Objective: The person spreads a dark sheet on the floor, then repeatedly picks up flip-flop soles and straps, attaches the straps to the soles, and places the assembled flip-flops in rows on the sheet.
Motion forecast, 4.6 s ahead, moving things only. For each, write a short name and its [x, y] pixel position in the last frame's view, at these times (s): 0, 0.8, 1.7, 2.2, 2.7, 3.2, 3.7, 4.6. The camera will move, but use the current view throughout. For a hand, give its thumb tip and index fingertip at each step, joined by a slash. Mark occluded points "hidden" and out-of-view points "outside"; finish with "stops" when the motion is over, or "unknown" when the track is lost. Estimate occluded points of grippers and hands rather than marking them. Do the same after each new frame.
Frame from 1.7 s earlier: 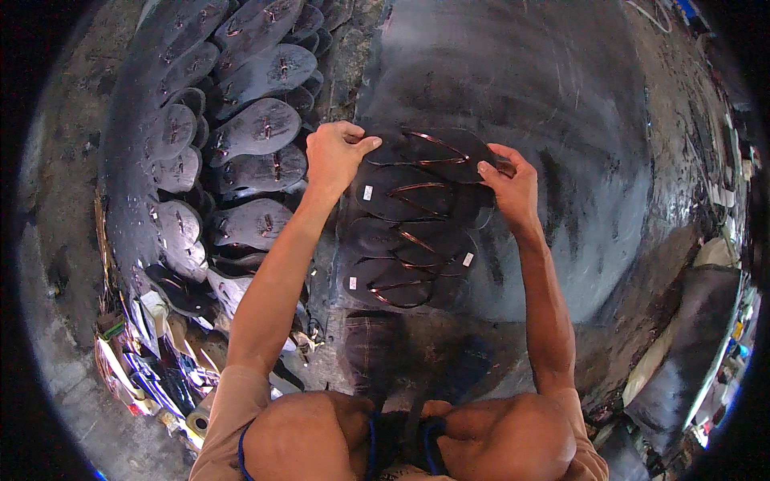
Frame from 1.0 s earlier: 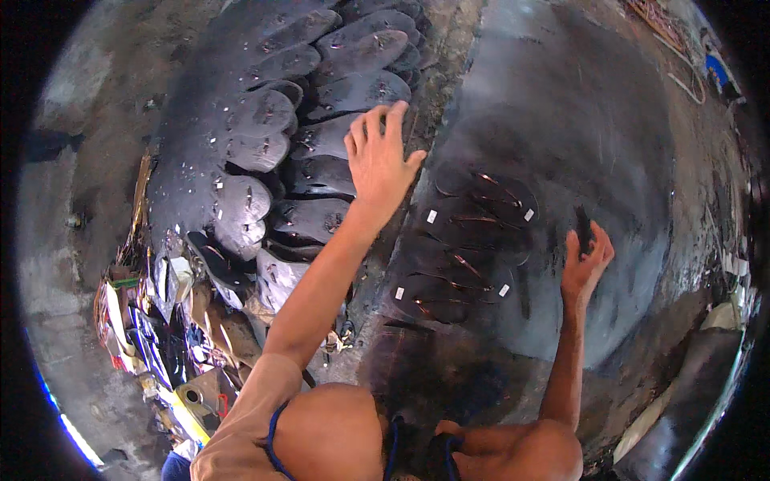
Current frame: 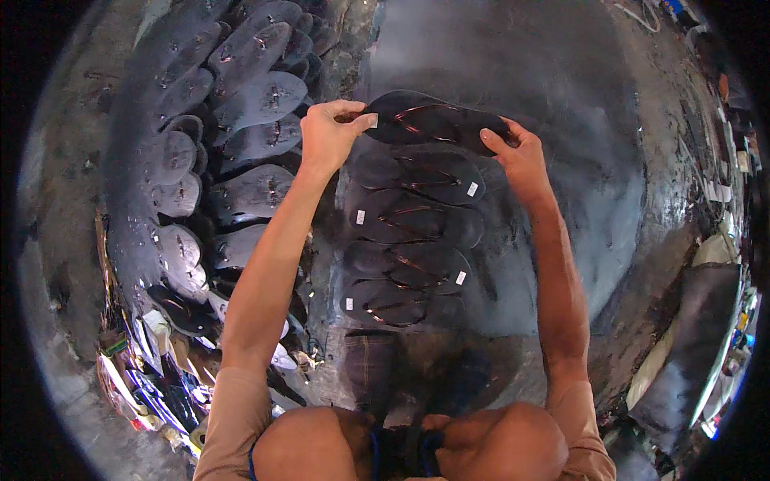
black flip-flop with copper straps: hidden hidden outside [413, 11] [431, 73] [432, 111] [438, 111] [429, 95]
left hand: [373, 117]/[361, 107] [408, 160]/[416, 108] outside outside [376, 60]/[363, 60] [384, 99]/[370, 92] [414, 126]/[417, 94] [248, 28]/[241, 5]
right hand: [484, 131]/[488, 117] [468, 156]/[476, 126] [536, 96]/[548, 83] [472, 6]/[471, 8] [489, 76]/[495, 68] [481, 120]/[485, 105] [475, 126]/[484, 85] [499, 73]/[512, 63]

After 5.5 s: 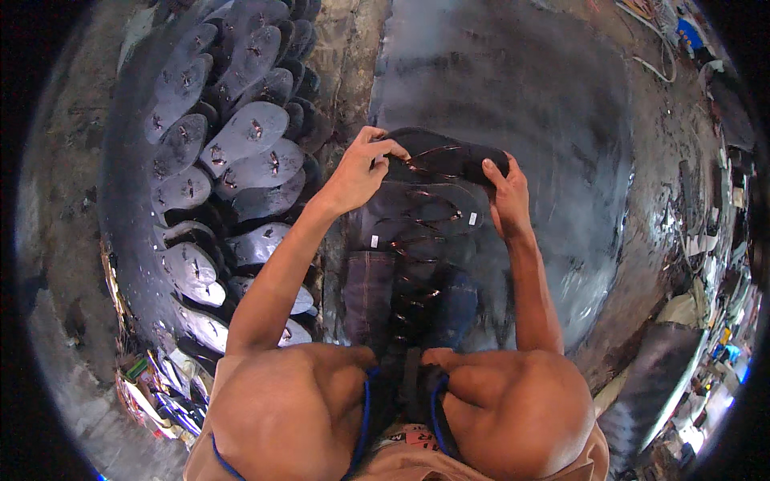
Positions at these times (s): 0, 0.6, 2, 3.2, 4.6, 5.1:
black flip-flop with copper straps: hidden hidden [369, 46] [441, 130] stops
black flip-flop with copper straps: hidden hidden hidden hidden [483, 48] [451, 91]
left hand: [389, 161]/[400, 135] [390, 164]/[381, 147] [341, 37]/outside [398, 123]/[383, 111] [400, 60]/[428, 40] [405, 96]/[393, 81]
right hand: [486, 159]/[488, 147] [476, 175]/[487, 158] [526, 140]/[547, 110] [484, 142]/[491, 126] [540, 66]/[527, 58] [487, 105]/[496, 94]

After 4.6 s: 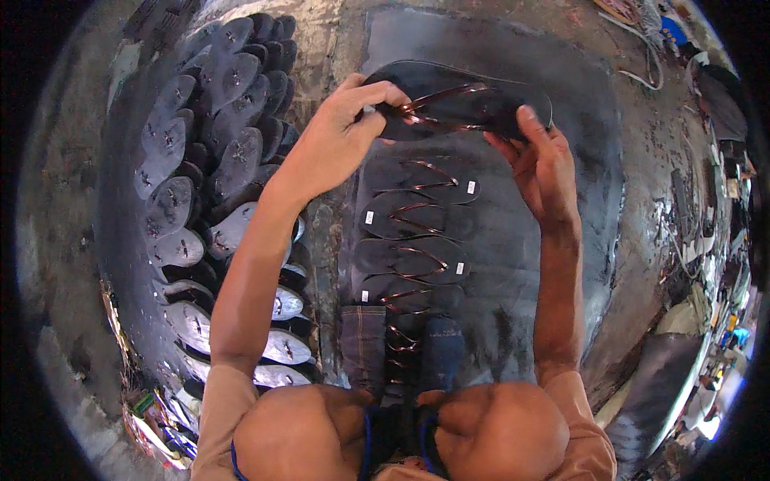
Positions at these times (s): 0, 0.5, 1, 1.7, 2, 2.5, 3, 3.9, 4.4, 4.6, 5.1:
black flip-flop with copper straps: [457, 106] [431, 139] stops
black flip-flop with copper straps: hidden hidden hidden [355, 85] [445, 10] [428, 110] [429, 112] [426, 99] stops
black flip-flop with copper straps: hidden hidden hidden hidden hidden hidden hidden hidden outside [420, 3] [436, 69]
left hand: [373, 124]/[400, 99] [385, 145]/[373, 130] [380, 147]/[363, 116] [329, 91]/[334, 54] [384, 16]/[381, 11] [388, 99]/[369, 98] [386, 111]/[372, 97] [260, 82]/[227, 64] outside [376, 4]/outside [388, 78]/[379, 74]
right hand: [521, 114]/[507, 104] [469, 148]/[479, 133] [488, 156]/[519, 130] [487, 103]/[501, 69] [515, 24]/[511, 18] [478, 124]/[483, 112] [475, 129]/[481, 112] [510, 115]/[533, 93] [485, 34]/[488, 26] [493, 38]/[497, 34] [472, 88]/[482, 80]

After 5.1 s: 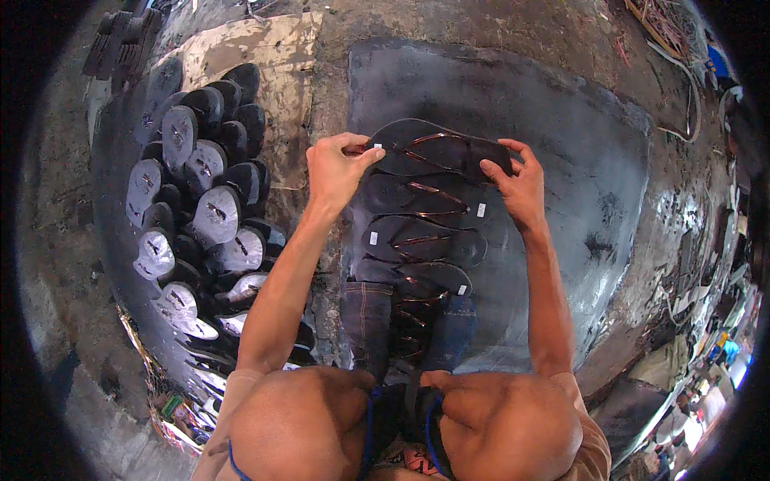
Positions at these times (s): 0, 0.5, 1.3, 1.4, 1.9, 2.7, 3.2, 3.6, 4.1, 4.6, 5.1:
black flip-flop with copper straps: hidden hidden [161, 249] [169, 263] [430, 252] [434, 96] [434, 89] [405, 104] [405, 104] hidden hidden
left hand: [380, 154]/[368, 142] [385, 151]/[364, 118] [168, 247]/[151, 238] [180, 267]/[160, 248] [383, 265]/[386, 227] [377, 115]/[362, 95] [423, 138]/[425, 94] [412, 132]/[409, 92] [306, 443]/[303, 432] outside outside
right hand: [482, 164]/[496, 145] [493, 164]/[533, 140] [533, 200]/[557, 178] [523, 209]/[546, 179] [490, 210]/[491, 179] [491, 129]/[500, 108] [458, 146]/[456, 92] [480, 137]/[497, 92] [498, 440]/[499, 437] [483, 478]/[486, 468] [504, 479]/[504, 472]

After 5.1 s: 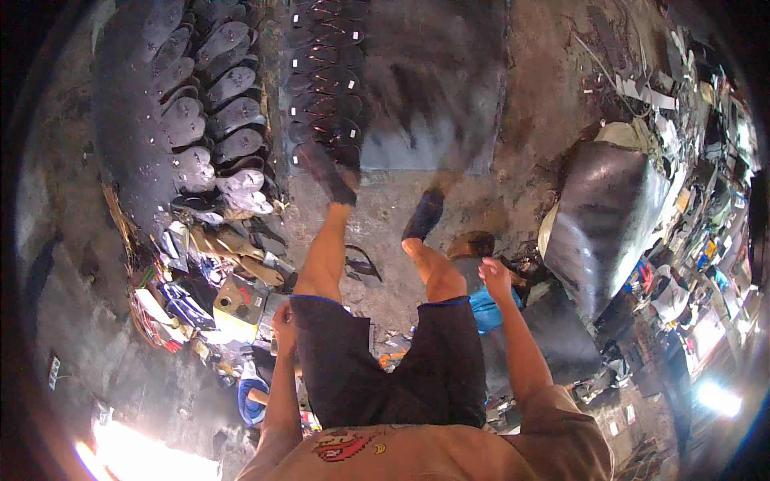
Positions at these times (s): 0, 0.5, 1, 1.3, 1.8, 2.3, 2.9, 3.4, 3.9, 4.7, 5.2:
black flip-flop with copper straps: hidden hidden hidden hidden [343, 139] [317, 163] [339, 153] [397, 153] stops
black flip-flop with copper straps: hidden hidden hidden hidden hidden [366, 151] [332, 135] [307, 124] [307, 124] [307, 124] [372, 134]
left hand: [296, 308]/[293, 302] [303, 249]/[293, 239] [268, 136]/[245, 123] [232, 148]/[223, 142] [304, 155]/[298, 142] [288, 172]/[280, 161] [297, 160]/[295, 143] [367, 154]/[359, 148] [365, 155]/[357, 150] [316, 144]/[295, 138] [362, 165]/[357, 141]
right hand: [480, 264]/[480, 261] [471, 230]/[470, 225] [430, 126]/[432, 112] [431, 128]/[436, 114] [413, 138]/[418, 114] [364, 170]/[367, 152] [378, 141]/[373, 128] [426, 152]/[432, 139] [423, 155]/[430, 141] [448, 143]/[473, 130] [405, 132]/[399, 120]

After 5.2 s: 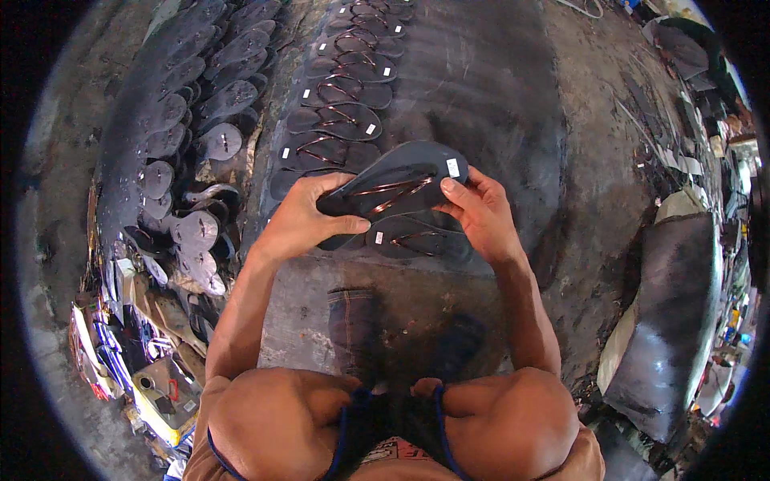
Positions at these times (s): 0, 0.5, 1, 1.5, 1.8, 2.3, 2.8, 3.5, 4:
black flip-flop with copper straps: [391, 190] [422, 202] stops
black flip-flop with copper straps: [220, 142] [220, 142] [220, 142] [220, 142] [220, 142] [169, 142] [418, 139] [437, 169] [433, 177]
left hand: [367, 226]/[365, 188] [382, 190]/[367, 179] [390, 199]/[377, 183] [355, 202]/[342, 177] [231, 188]/[213, 172] [200, 144]/[187, 134] [359, 120]/[367, 103] [390, 161]/[379, 154] [394, 168]/[385, 165]
right hand: [449, 178]/[438, 164] [469, 212]/[477, 195] [470, 217]/[479, 201] [494, 216]/[518, 192] [539, 219]/[556, 207] [528, 234]/[546, 221] [482, 152]/[473, 135] [474, 176]/[483, 160] [471, 183]/[488, 162]

